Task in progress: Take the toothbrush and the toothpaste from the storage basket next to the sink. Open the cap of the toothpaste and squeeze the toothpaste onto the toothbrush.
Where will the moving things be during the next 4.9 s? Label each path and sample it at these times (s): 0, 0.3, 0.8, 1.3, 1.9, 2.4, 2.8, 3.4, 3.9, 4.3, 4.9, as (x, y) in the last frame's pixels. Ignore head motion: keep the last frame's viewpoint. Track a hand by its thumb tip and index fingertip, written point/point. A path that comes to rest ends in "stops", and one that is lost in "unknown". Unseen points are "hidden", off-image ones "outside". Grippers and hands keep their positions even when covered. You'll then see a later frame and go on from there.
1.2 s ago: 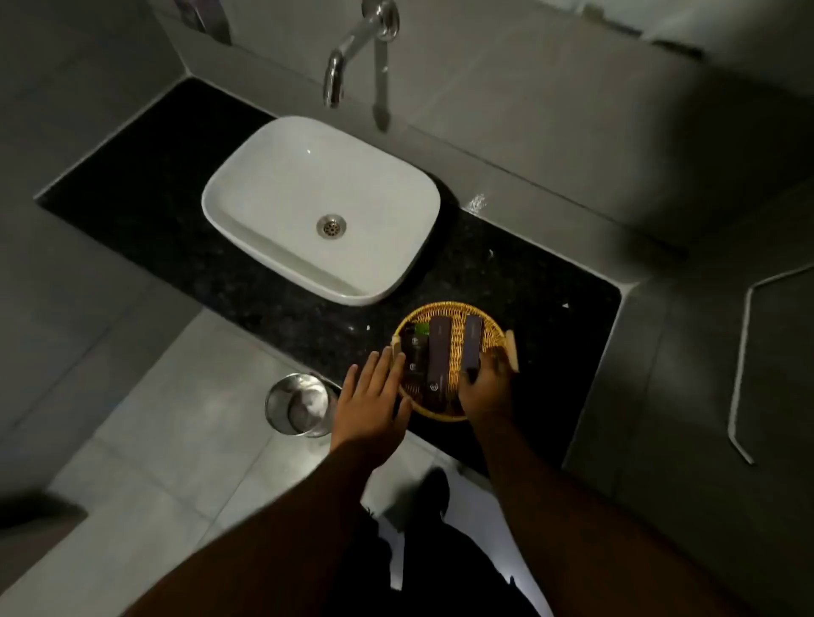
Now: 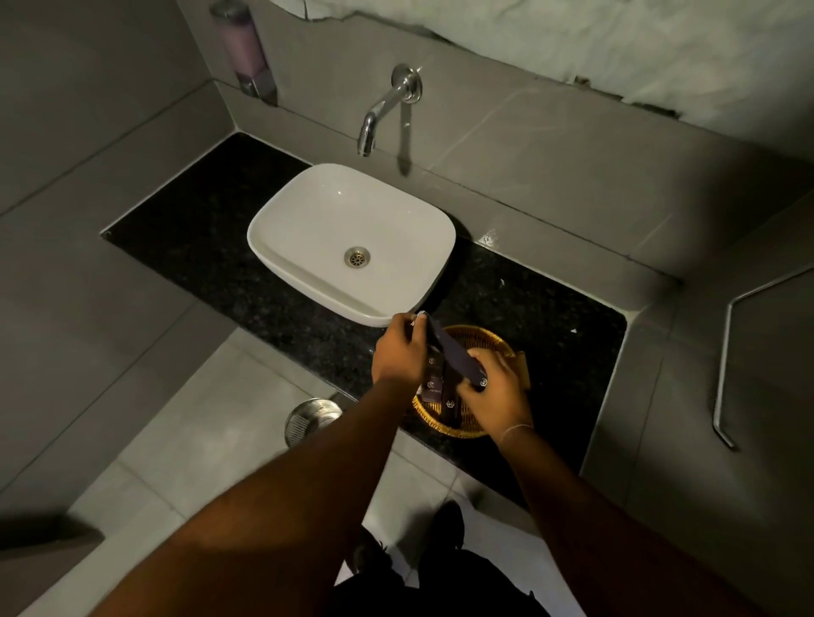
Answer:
slim dark purple dental kit box: (455, 352) (452, 358) (446, 357) (429, 330) (425, 340) (421, 376) (418, 377) (378, 349) (371, 362) (311, 413) (278, 421)
left hand: (421, 314)/(424, 324) (412, 326)/(419, 341) (399, 323)/(411, 344) (411, 316)/(430, 326) (410, 357)/(416, 354) (413, 394)/(398, 394) (422, 387)/(399, 373) (415, 370)/(399, 345) (405, 374)/(391, 345) (328, 399)/(325, 384) (277, 423)/(262, 419)
right hand: (463, 385)/(466, 361) (468, 390)/(470, 363) (460, 382)/(462, 358) (424, 364)/(431, 351) (452, 322)/(439, 338) (433, 364)/(421, 371) (432, 361)/(419, 373) (416, 356)/(402, 373) (409, 370)/(423, 398) (433, 375)/(438, 400) (423, 369)/(423, 400)

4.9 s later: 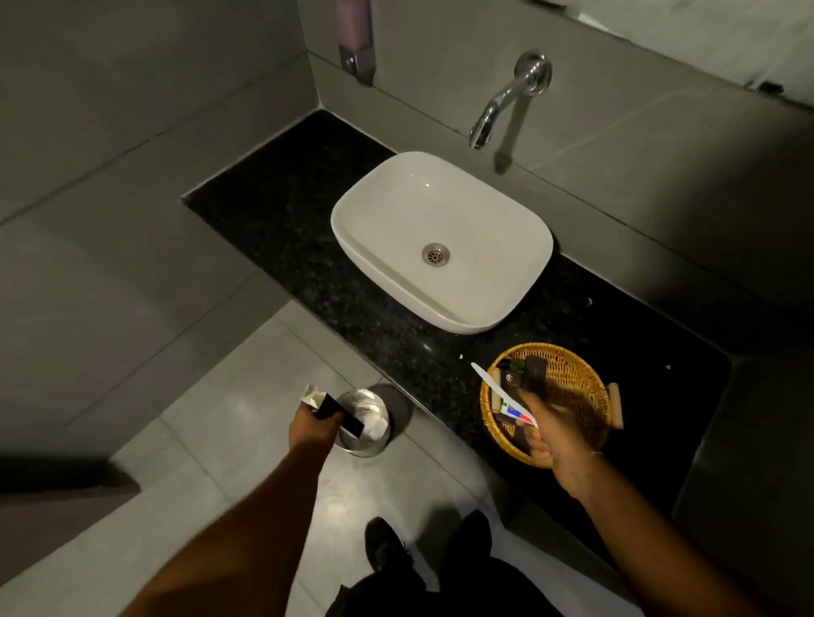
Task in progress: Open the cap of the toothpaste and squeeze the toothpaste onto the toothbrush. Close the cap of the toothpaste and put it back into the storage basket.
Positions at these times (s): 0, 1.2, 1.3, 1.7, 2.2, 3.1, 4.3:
slim dark purple dental kit box: (336, 413) hidden hidden (378, 428) (378, 428) (378, 428) hidden
white toothbrush: (502, 393) (522, 416) (528, 419) (549, 427) (563, 408) (549, 410) (559, 408)
small red, blue and white toothpaste tube: (516, 415) (533, 429) (539, 431) (587, 424) (595, 412) (603, 428) hidden
left hand: (344, 419)/(327, 412) (517, 412)/(538, 403) (522, 415)/(529, 412) (526, 430)/(529, 428) (557, 415)/(557, 424) (560, 407)/(537, 406) (559, 400)/(550, 403)
right hand: (516, 391)/(514, 425) (535, 405)/(532, 432) (545, 405)/(550, 436) (599, 420)/(592, 441) (602, 422)/(593, 425) (595, 427)/(598, 426) (580, 398)/(573, 409)

